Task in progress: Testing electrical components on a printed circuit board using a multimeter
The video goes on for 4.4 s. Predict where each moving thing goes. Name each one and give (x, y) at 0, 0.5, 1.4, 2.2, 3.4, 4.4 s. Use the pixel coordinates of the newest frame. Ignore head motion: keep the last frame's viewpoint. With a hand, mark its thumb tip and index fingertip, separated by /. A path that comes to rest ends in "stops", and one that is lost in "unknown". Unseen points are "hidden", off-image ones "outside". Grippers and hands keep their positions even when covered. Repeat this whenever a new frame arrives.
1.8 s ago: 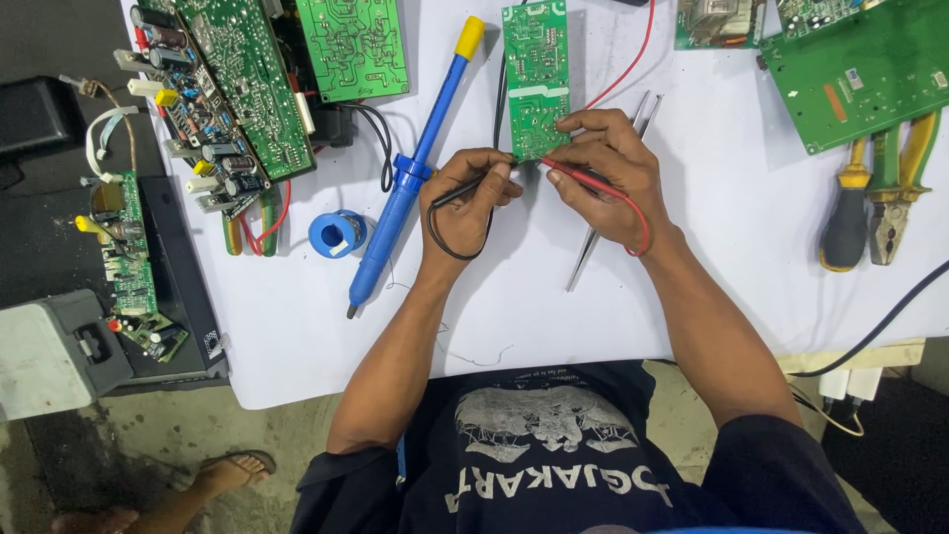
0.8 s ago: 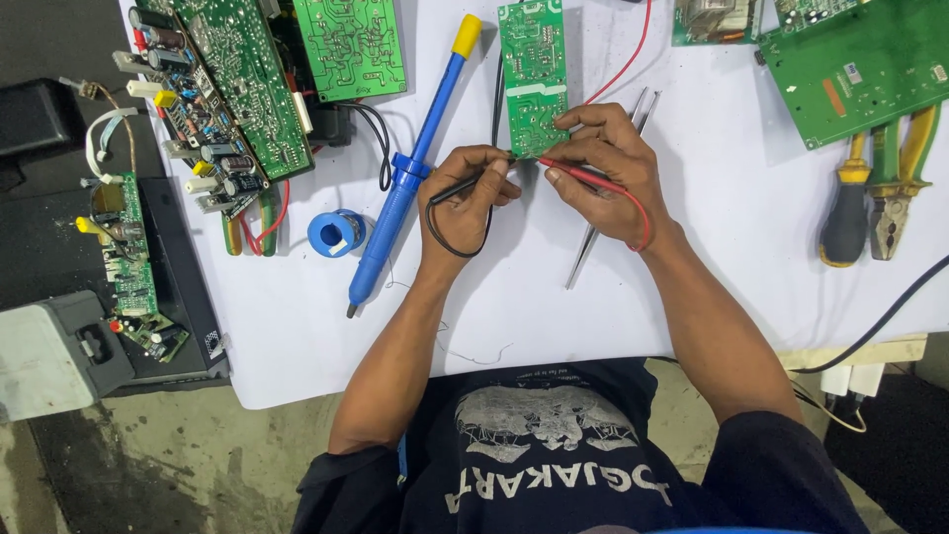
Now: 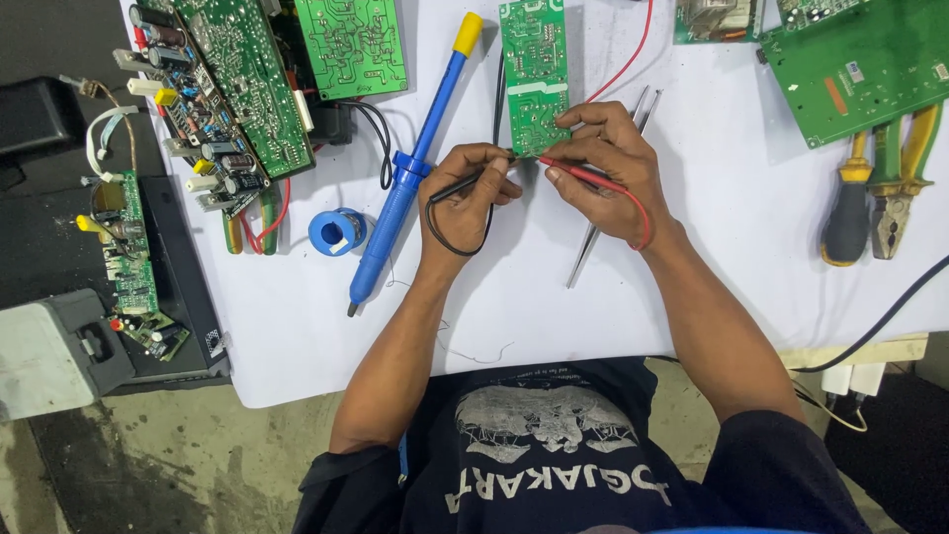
black multimeter probe: (467, 181) (466, 180) (468, 180) (471, 172) (484, 168) (481, 161)
red multimeter probe: (583, 172) (583, 171) (582, 169) (586, 165) (590, 157) (606, 131)
left hand: (501, 162)/(506, 159) (502, 160)/(505, 156) (502, 160)/(507, 155) (503, 152)/(507, 141) (520, 150)/(521, 136) (515, 140)/(515, 126)
right hand: (550, 165)/(547, 152) (548, 165)/(544, 148) (550, 161)/(545, 147) (555, 151)/(552, 134) (560, 147)/(559, 130) (572, 123)/(567, 110)

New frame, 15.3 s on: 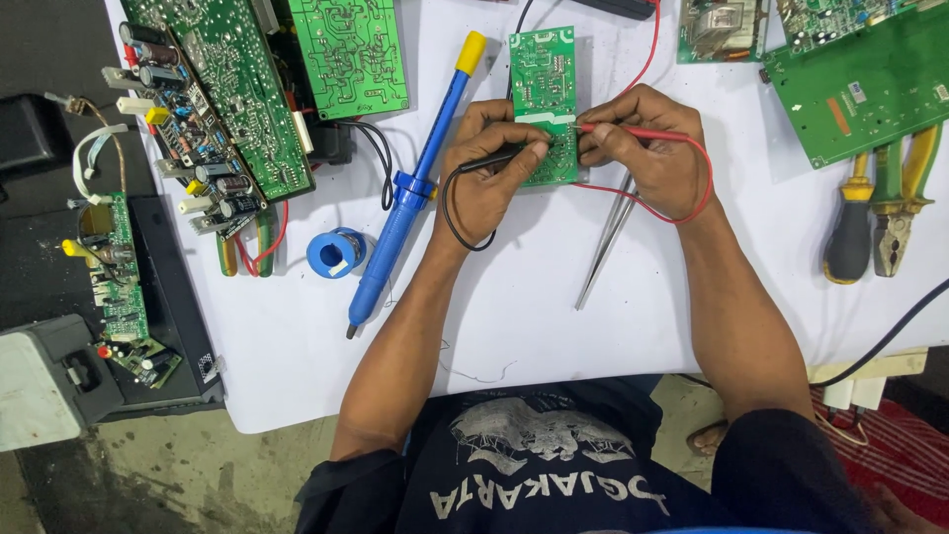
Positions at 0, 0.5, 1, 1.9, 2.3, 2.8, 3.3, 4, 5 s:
right hand: (596, 127)/(587, 122) (595, 132)/(590, 127) (590, 140)/(587, 136) (595, 134)/(589, 127) (594, 138)/(587, 152) (589, 140)/(587, 134) (592, 140)/(588, 135) (591, 139)/(585, 126) (592, 140)/(587, 127)

